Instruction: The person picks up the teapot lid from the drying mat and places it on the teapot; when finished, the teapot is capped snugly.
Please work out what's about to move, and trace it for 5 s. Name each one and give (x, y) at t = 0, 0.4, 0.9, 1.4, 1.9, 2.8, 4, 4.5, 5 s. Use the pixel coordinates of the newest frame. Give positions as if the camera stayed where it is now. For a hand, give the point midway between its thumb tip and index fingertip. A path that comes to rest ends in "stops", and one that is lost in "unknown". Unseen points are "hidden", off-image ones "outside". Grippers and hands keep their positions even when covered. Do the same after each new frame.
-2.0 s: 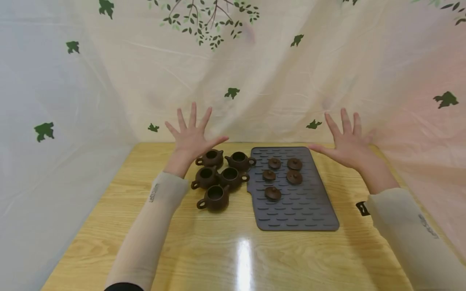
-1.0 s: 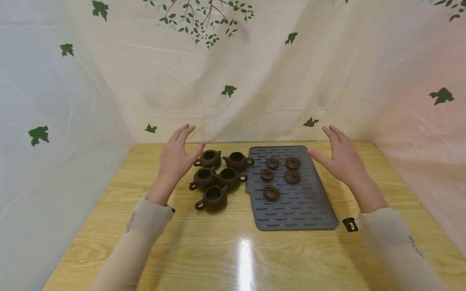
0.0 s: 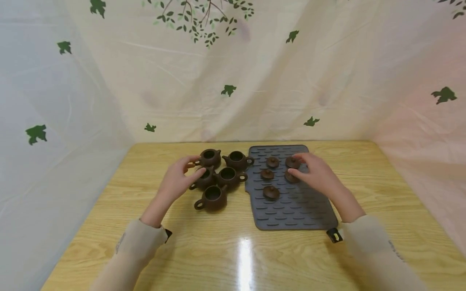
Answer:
brown clay teapot lid: (271, 192) (271, 192) (271, 192) (271, 192) (269, 195) (260, 192) (224, 189) (213, 193) (211, 195)
left hand: (204, 163) (207, 176) (207, 187) (208, 195) (208, 201) (207, 200) (207, 197) (205, 198) (203, 199)
right hand: (291, 163) (282, 172) (273, 180) (272, 188) (273, 190) (262, 188) (227, 185) (217, 189) (213, 193)

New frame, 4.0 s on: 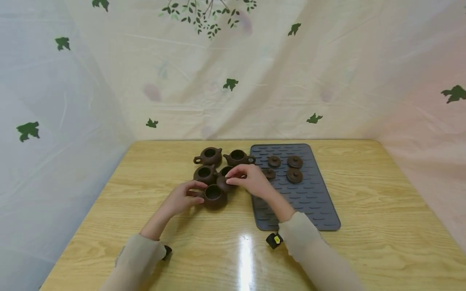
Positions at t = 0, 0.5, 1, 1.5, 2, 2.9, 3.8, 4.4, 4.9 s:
brown clay teapot lid: (224, 183) (213, 187) (211, 190) stops
left hand: (206, 193) (204, 193) (202, 194) (202, 194) (199, 188) (204, 171) (222, 170) stops
right hand: (227, 179) (216, 183) (213, 187) (212, 187) (229, 173) (266, 159) (296, 159) (300, 167) (299, 173)

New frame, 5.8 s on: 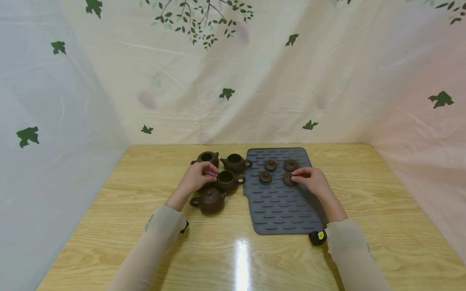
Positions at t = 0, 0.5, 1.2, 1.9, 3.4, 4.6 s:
brown clay teapot lid: (290, 179) (284, 175) (266, 175) (243, 174) (228, 182) (230, 182)
right hand: (292, 175) (286, 172) (268, 172) (247, 171) (230, 179) (249, 171)

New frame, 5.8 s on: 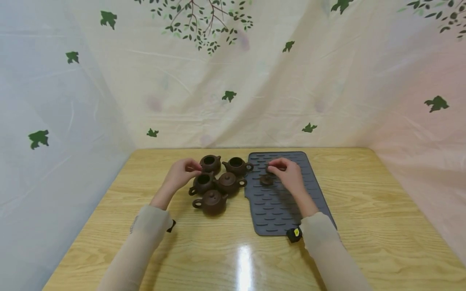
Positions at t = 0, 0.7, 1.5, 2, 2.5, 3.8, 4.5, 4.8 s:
brown clay teapot lid: (267, 180) (267, 180) (267, 180) (266, 179) (259, 173) (222, 164) (203, 165) (201, 168)
left hand: (202, 171) (198, 175) (200, 179) (200, 180) (200, 180) (199, 176) unknown
right hand: (269, 165) (270, 170) (268, 176) (268, 176) (262, 171) (224, 161) (204, 163) (203, 165)

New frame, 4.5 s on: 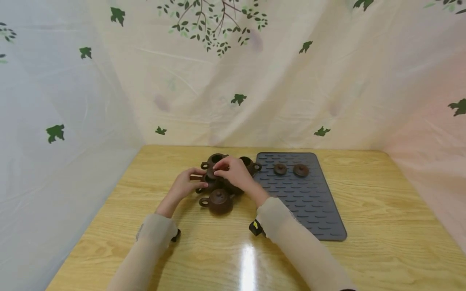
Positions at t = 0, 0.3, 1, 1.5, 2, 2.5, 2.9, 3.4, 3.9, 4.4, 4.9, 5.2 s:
brown clay teapot lid: (280, 169) (280, 169) (280, 169) (280, 169) (280, 169) (280, 169) (280, 169) (280, 169) (279, 169) (276, 166) (258, 161) (248, 160)
right hand: (214, 171) (212, 173) (214, 174) (230, 162) (249, 154) (270, 156) (282, 159) (282, 164) (280, 166) (277, 163) (260, 157) (249, 157)

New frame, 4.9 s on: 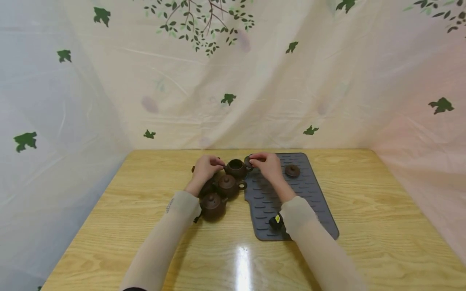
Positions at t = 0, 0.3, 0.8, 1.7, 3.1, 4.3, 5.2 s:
brown clay teapot lid: (249, 162) (239, 161) (234, 164) (234, 166) stops
left hand: (224, 165) (224, 166) (224, 166) (224, 166) (196, 165) (198, 171) (199, 172)
right hand: (251, 158) (240, 158) (235, 161) (235, 162) (280, 155) (298, 167) (296, 167)

